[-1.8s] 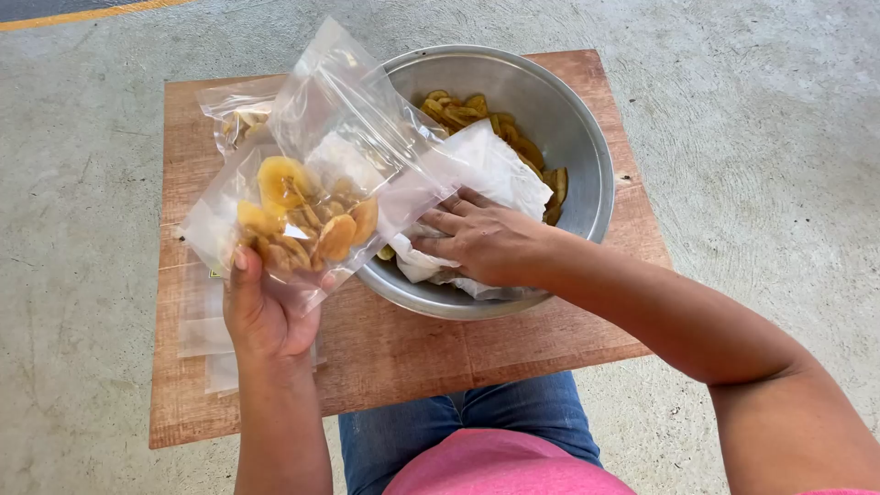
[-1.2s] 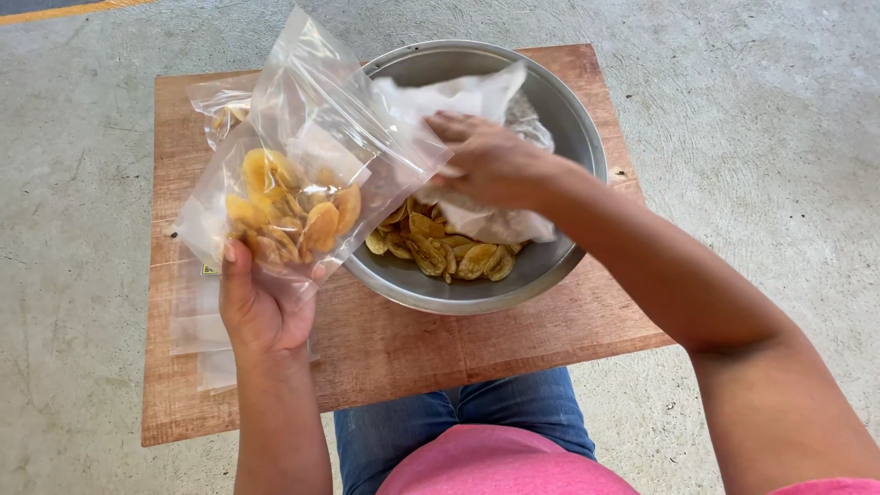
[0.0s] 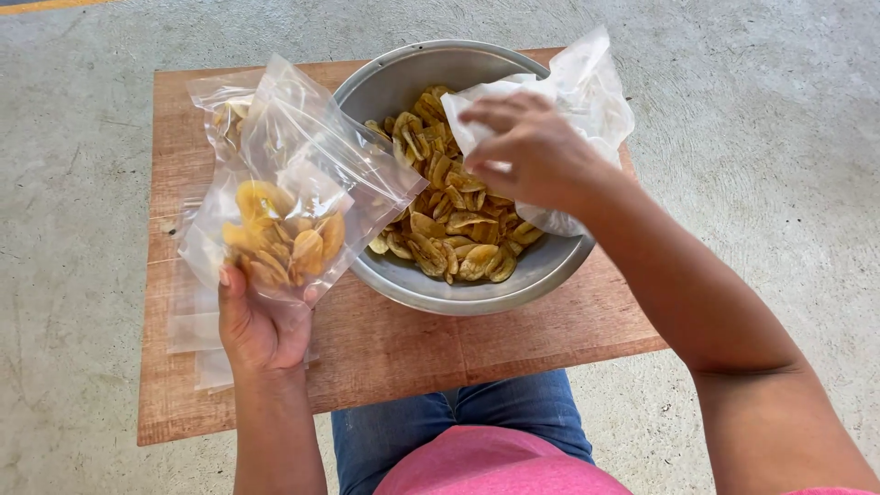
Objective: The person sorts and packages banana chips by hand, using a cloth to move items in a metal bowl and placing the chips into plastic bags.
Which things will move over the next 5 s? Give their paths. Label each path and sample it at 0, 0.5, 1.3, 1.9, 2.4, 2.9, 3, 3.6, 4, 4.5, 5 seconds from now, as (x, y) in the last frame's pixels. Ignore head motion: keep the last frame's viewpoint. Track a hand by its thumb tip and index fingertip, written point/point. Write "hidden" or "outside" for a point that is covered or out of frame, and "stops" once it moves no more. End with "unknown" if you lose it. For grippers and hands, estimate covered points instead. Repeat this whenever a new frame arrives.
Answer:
clear zip bag of banana chips: (293, 197) (306, 208) (339, 228) (331, 231) (331, 230) (340, 234) (340, 235) (347, 235) (330, 238) (299, 240) (302, 241)
small banana chip: hidden hidden (452, 166) (463, 171) (473, 178) (431, 178) (430, 178) (352, 198) hidden hidden hidden
left hand: (226, 270)/(254, 222) (238, 275)/(264, 231) (266, 288)/(283, 238) (261, 291)/(272, 241) (262, 290)/(268, 245) (269, 295)/(281, 247) (269, 295)/(280, 249) (273, 300)/(300, 253) (254, 306)/(293, 255) (239, 308)/(267, 259) (239, 309)/(267, 259)
right hand: (473, 178)/(468, 167) (454, 201)/(466, 180) (460, 166)/(459, 160) (476, 171)/(472, 165) (479, 167)/(482, 164) (438, 159)/(451, 164) (434, 164)/(449, 168) (357, 185)/(336, 172) (342, 197)/(305, 153) (464, 198)/(460, 187) (465, 177)/(472, 170)

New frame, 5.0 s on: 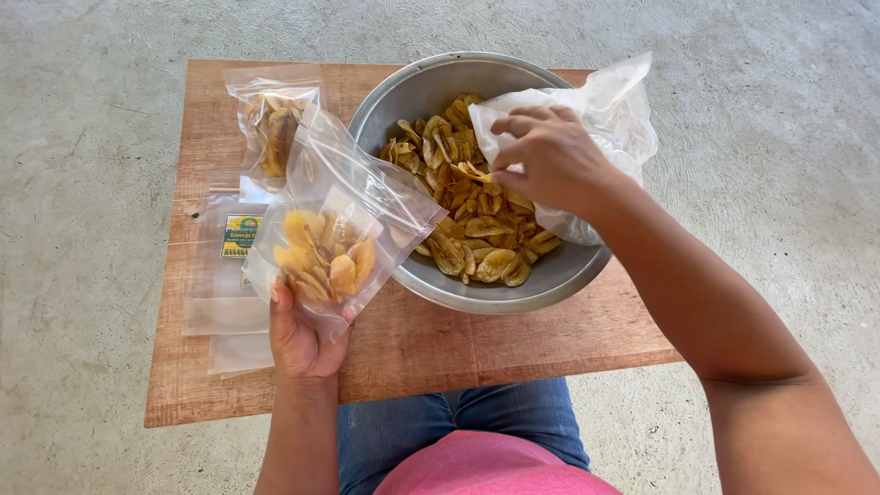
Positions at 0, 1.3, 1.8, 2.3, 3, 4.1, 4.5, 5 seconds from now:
clear zip bag of banana chips: (338, 227) (375, 233) (316, 222) (315, 223) (381, 205) (365, 207) (358, 207) (345, 205)
white paper towel: (584, 138) (584, 138) (586, 139) (560, 166) (535, 163) (506, 158) (528, 215) (543, 206)
long banana chip: (472, 172) (497, 182) (445, 185) (445, 185) hidden hidden hidden hidden
left hand: (276, 286)/(301, 242) (307, 282)/(316, 243) (256, 286)/(282, 238) (257, 288)/(276, 240) (318, 264)/(344, 224) (308, 263)/(334, 224) (304, 268)/(329, 224) (292, 271)/(316, 228)
right hand: (497, 180)/(504, 174) (521, 157)/(506, 168) (487, 183)/(476, 116) (540, 171)/(527, 103) (496, 159)/(507, 118) (469, 149)/(475, 116) (482, 249)/(455, 182) (521, 245)/(489, 197)

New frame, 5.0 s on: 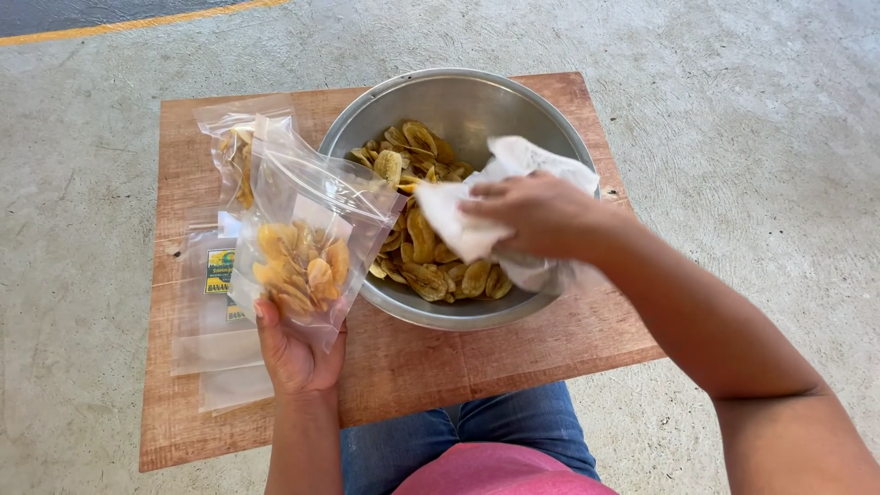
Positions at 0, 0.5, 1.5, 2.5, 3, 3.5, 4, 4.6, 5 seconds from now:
clear zip bag of banana chips: (309, 231) (299, 237) (305, 233) (299, 236) (299, 235) (302, 231) (287, 209) (303, 199) (307, 201)
white paper towel: (509, 213) (457, 213) (481, 184) (482, 187) (456, 156) (424, 174) (501, 145) (507, 162) (507, 162)
left hand: (258, 305)/(285, 256) (254, 306)/(277, 256) (252, 307)/(276, 256) (245, 306)/(273, 257) (246, 306)/(272, 253) (251, 304)/(276, 256) (228, 289)/(259, 232) (239, 268)/(268, 218) (241, 275)/(264, 225)
right hand: (490, 255)/(454, 209) (442, 290)/(388, 226) (455, 217)/(422, 159) (447, 225)/(439, 172) (420, 161)/(414, 124) (394, 232)/(382, 165) (479, 145)/(475, 98) (444, 216)/(451, 206) (455, 209)/(453, 199)

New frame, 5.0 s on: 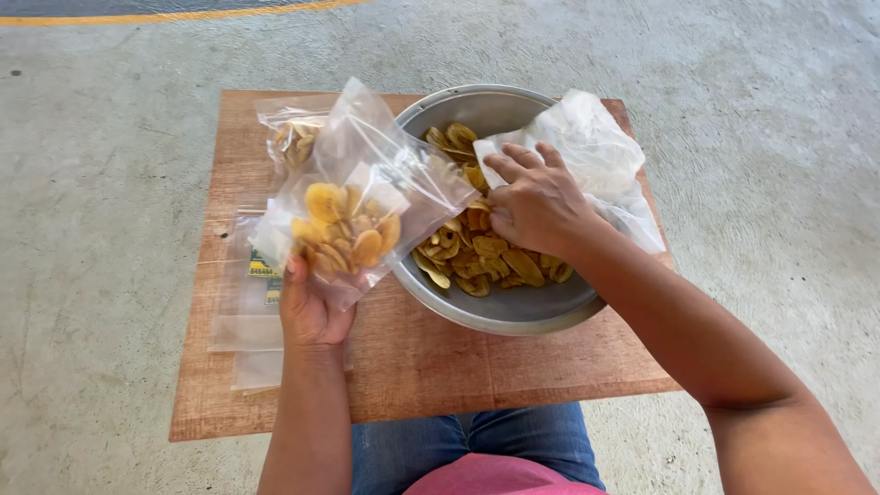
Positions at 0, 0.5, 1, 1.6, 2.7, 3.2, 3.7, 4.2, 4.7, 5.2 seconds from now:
clear zip bag of banana chips: (360, 197) (368, 209) (385, 218) (389, 226) (301, 176) (333, 183) (332, 183) (323, 187) (323, 191) (326, 181)
wide oval banana chip: (480, 203) (489, 188) (526, 179) (471, 194) (304, 164) (345, 165) (342, 169) (329, 170) stops
left hand: (294, 260)/(315, 216) (306, 263)/(315, 219) (323, 260)/(327, 222) (324, 264)/(329, 228) (263, 252)/(295, 220) (290, 255)/(302, 216) (284, 254)/(303, 213) stops
right hand: (496, 220)/(494, 210) (514, 188)/(513, 186) (557, 162)/(552, 166) (503, 176)/(493, 174) (485, 221)/(472, 204) (488, 236)/(481, 197) (440, 204)/(441, 183) (490, 230)/(495, 218) (522, 263)/(534, 256) (490, 219)/(495, 214)

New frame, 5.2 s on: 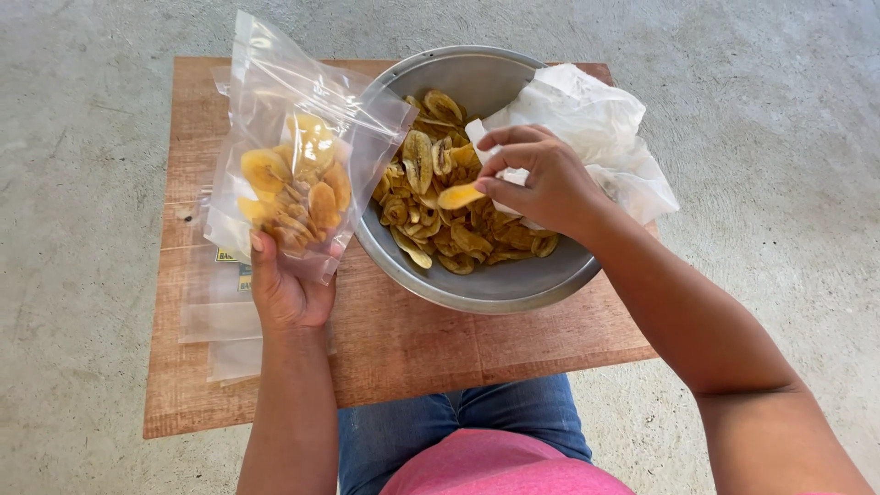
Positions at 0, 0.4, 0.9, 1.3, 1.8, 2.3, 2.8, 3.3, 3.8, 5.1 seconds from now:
clear zip bag of banana chips: (303, 154) (306, 153) (301, 159) (301, 160) (303, 161) (306, 165) (302, 160) (302, 156) (302, 156) (352, 175)
white paper towel: (577, 144) (568, 154) (448, 180) (457, 178) (484, 173) (502, 146) (490, 159) (456, 154) (446, 181) (482, 194)
wide oval banana chip: (311, 142) (312, 142) (312, 146) (311, 150) (311, 150) (312, 152) (311, 149) (312, 147) (308, 146) (375, 157)
narrow banana chip: (461, 195) (439, 193) (439, 193) (439, 193) (439, 193) (439, 193) hidden hidden hidden hidden
left hand: (257, 235)/(276, 189) (258, 237)/(276, 192) (257, 238)/(275, 193) (260, 241)/(280, 194) (270, 236)/(276, 190) (263, 239)/(276, 196) (260, 239)/(278, 193) (266, 238)/(278, 192) (263, 239)/(273, 192) (304, 237)/(306, 209)
right hand: (481, 191)/(485, 186) (519, 217)/(511, 159) (445, 244)/(414, 205) (447, 210)/(416, 192) (457, 183)/(437, 171) (472, 152)/(473, 138) (450, 187)/(449, 128) (413, 217)/(397, 150) (415, 234)/(390, 184) (453, 219)/(435, 189)

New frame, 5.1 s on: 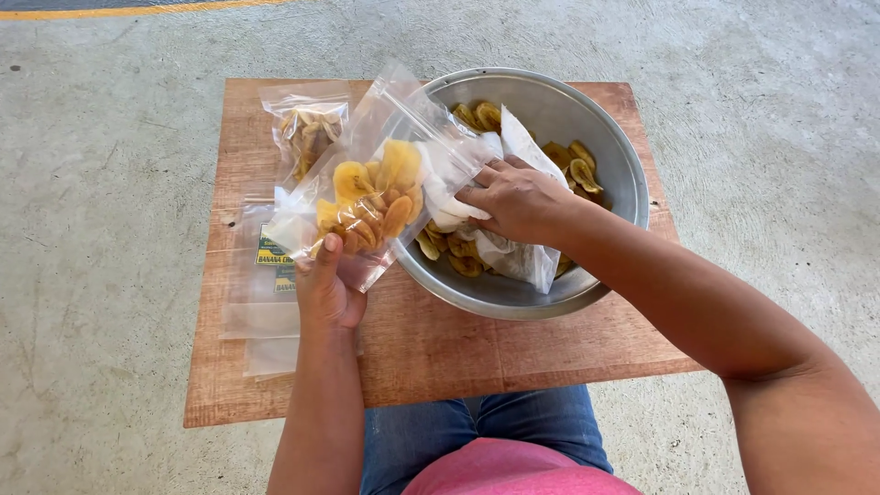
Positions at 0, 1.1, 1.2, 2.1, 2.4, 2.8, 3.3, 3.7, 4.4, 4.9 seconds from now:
clear zip bag of banana chips: (378, 182) (341, 169) (342, 170) (369, 183) (381, 190) (379, 197) (398, 212) (387, 197) stops
white paper towel: (502, 199) (557, 199) stops
wide oval banana chip: (400, 165) (352, 162) (353, 163) (388, 169) (404, 177) (411, 178) hidden hidden hidden hidden
long curved banana chip: hidden hidden hidden (502, 105) (492, 106) (461, 134) (450, 202) (416, 162) (379, 170) (365, 180)
left hand: (333, 239)/(334, 214) (295, 244)/(313, 200) (294, 245)/(312, 201) (326, 246)/(314, 209) (337, 251)/(324, 210) (346, 251)/(328, 213) (349, 252)/(332, 218) (349, 251)/(332, 213) (347, 252)/(337, 211) (344, 258)/(342, 212)
right hand: (472, 226)/(455, 197) (456, 174)/(462, 179) (449, 181)/(444, 180) (537, 98)/(536, 105) (530, 94)/(528, 99) (493, 114)/(495, 118) (481, 188)/(479, 182) (460, 150)/(458, 149) (390, 144)/(385, 138) (399, 159)/(369, 150)

